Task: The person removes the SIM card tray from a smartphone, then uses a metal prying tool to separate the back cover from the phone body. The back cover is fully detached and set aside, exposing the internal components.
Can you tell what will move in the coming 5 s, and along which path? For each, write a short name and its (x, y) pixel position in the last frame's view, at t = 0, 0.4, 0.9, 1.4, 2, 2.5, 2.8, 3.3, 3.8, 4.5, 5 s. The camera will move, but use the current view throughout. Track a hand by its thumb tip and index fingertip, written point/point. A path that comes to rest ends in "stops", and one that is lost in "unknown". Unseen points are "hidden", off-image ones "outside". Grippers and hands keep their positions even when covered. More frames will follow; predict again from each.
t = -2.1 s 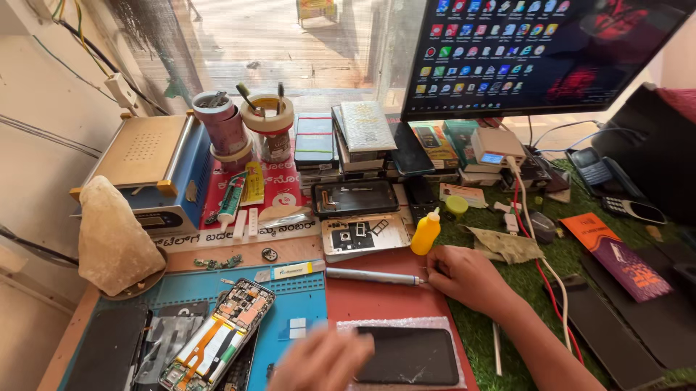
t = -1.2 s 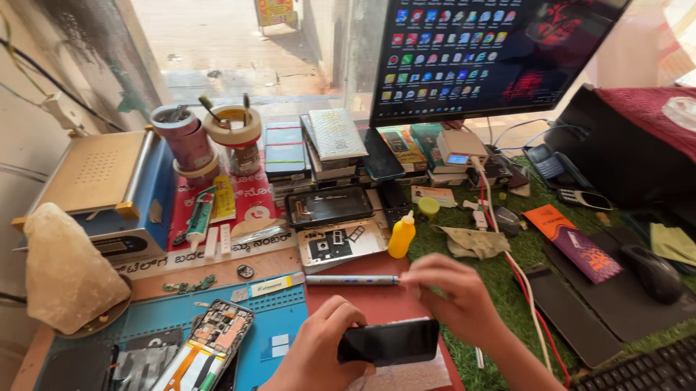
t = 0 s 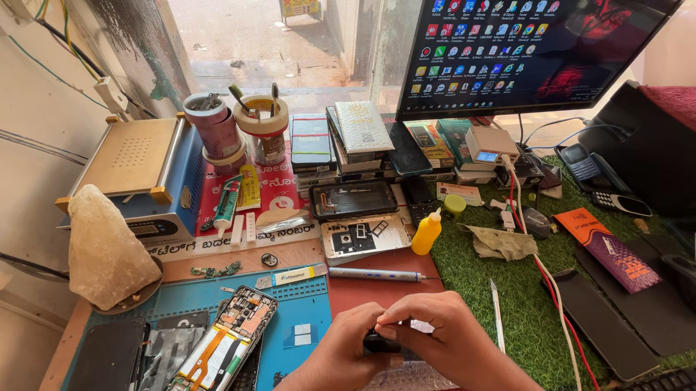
black smartphone: (389, 344) (387, 347) (404, 350) (416, 346) (397, 338) (385, 336) (384, 338) (384, 334) (387, 337) (378, 337) (382, 342)
left hand: (401, 364)/(394, 331) (401, 365)/(392, 334) (397, 367)/(390, 336) (400, 363)/(392, 333) (388, 324)/(383, 309) (383, 314)/(380, 296) (383, 314)/(380, 298) (382, 311)/(379, 294) (386, 314)/(381, 299) (381, 309)/(378, 297) (383, 316)/(380, 301)
right hand: (390, 332)/(385, 322) (383, 341)/(385, 332) (391, 330)/(389, 324) (423, 292)/(422, 283) (421, 351)/(412, 332) (405, 338)/(408, 303) (402, 340)/(405, 301) (410, 332)/(406, 294) (410, 335)/(405, 297) (406, 342)/(417, 319) (413, 320)/(411, 305)

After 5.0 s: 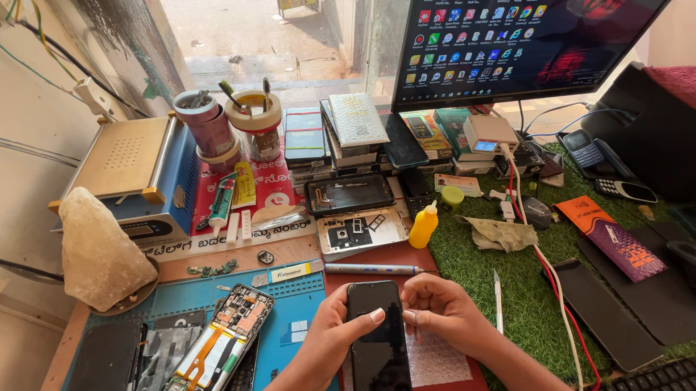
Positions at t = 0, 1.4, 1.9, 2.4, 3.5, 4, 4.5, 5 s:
black smartphone: (378, 338) (369, 332) (369, 328) (380, 337) (389, 314) (398, 316) (398, 317) (389, 302)
black SIM card tray: (413, 323) (405, 286) (400, 288) stops
left hand: (379, 312)/(377, 297) (365, 301)/(365, 283) (362, 295)/(360, 281) (376, 309)/(370, 291) (375, 303)/(367, 287) (377, 305)/(372, 290) (371, 301)/(368, 282) (376, 305)/(378, 281)
right hand: (409, 315)/(408, 300) (420, 299)/(425, 290) (413, 295)/(409, 280) (412, 293)/(412, 281) (414, 323)/(408, 305) (437, 339)/(409, 308) (447, 336)/(403, 306) (421, 328)/(405, 293)

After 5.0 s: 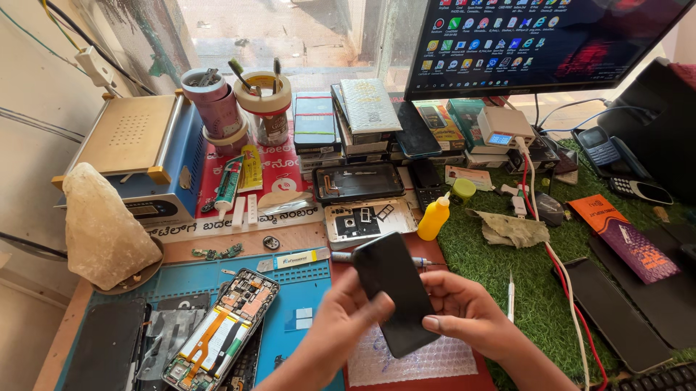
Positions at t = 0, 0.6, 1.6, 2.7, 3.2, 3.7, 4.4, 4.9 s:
black smartphone: (396, 294) (391, 281) (427, 350) (424, 340) (398, 273) (362, 285) stops
white-handled craft knife: (511, 301) hidden (484, 263) (493, 281) stops
left hand: (384, 296)/(385, 272) (373, 288)/(383, 272) (419, 363)/(411, 342) (417, 356)/(401, 332) (388, 297)/(374, 264) (380, 298)/(354, 253) (385, 298)/(353, 262) (390, 305)/(357, 271)
right hand: (428, 321)/(412, 285) (456, 283)/(460, 277) (482, 281)/(482, 269) (451, 365)/(436, 324) (421, 316)/(417, 293) (407, 333)/(381, 303) (408, 337)/(380, 302) (413, 343)/(382, 308)

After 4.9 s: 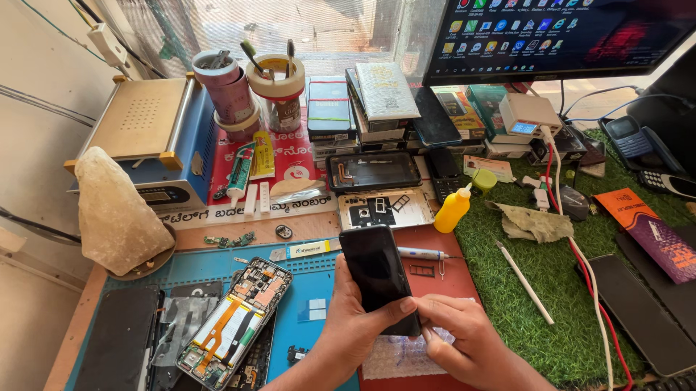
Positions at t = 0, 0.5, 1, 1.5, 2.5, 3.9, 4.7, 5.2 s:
black smartphone: (380, 280) (379, 281) (378, 281) (381, 286) (395, 295) stops
left hand: (411, 302)/(376, 265) (410, 304)/(378, 266) (409, 302)/(376, 264) (412, 307)/(379, 268) (418, 318)/(398, 263) (420, 317)/(396, 267) (419, 315)/(394, 273) (421, 316)/(396, 268)
right hand: (433, 341)/(402, 305) (426, 334)/(399, 308) (427, 333)/(400, 311) (425, 328)/(402, 317) (430, 321)/(416, 307) stops

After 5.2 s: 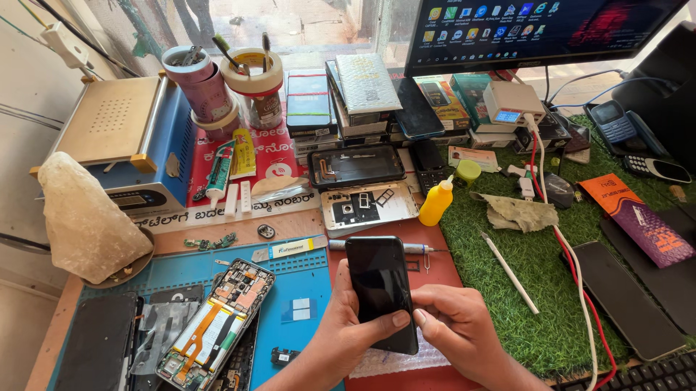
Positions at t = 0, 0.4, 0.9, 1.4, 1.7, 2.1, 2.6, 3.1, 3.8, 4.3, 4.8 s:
black smartphone: (382, 293) (382, 293) (381, 294) (383, 296) (384, 299) (384, 298) (409, 296) (380, 313) (378, 316) (397, 337) (400, 328)
metal prying tool: hidden hidden hidden hidden hidden hidden hidden hidden (276, 35) (436, 275) (495, 266)
left hand: (405, 315)/(380, 265) (405, 314)/(381, 271) (404, 314)/(380, 268) (404, 318)/(385, 272) (404, 322)/(387, 272) (404, 320)/(385, 272) (360, 270)/(341, 236) (240, 61)/(245, 52) (221, 8)/outside (451, 270)/(467, 217) (379, 358)/(376, 285)
right hand: (417, 313)/(403, 302) (417, 314)/(405, 299) (422, 311)/(403, 298) (418, 311)/(403, 296) (419, 316)/(408, 296) (420, 314)/(408, 293) (427, 317)/(419, 284) (400, 317)/(399, 291) (392, 304)/(397, 290) (423, 294)/(419, 296) (460, 270)/(445, 269)

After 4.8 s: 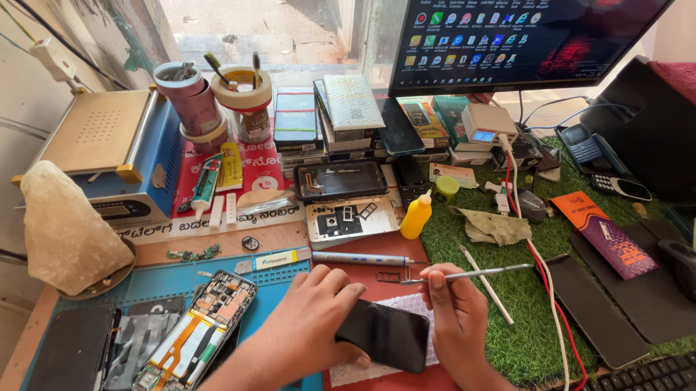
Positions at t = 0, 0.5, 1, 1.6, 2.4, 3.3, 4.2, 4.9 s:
black smartphone: (378, 335) (401, 323) (395, 332) (393, 332) (386, 332) (388, 331) (383, 326) (390, 329)
metal prying tool: (468, 274) (517, 297) (518, 312) (508, 324) (503, 358) (487, 368) (440, 373) (451, 378)
left hand: (358, 364)/(357, 293) (381, 343)/(383, 312) (386, 345)/(376, 294) (386, 347)/(376, 304) (385, 345)/(382, 329) (383, 344)/(380, 329) (381, 342)/(375, 319) (380, 343)/(377, 322)
right hand: (435, 278)/(422, 278) (466, 303)/(448, 296) (478, 316)/(460, 311) (468, 326)/(453, 320) (455, 352)/(449, 341) (449, 353)/(441, 341) (404, 357)/(406, 339) (423, 367)/(416, 350)

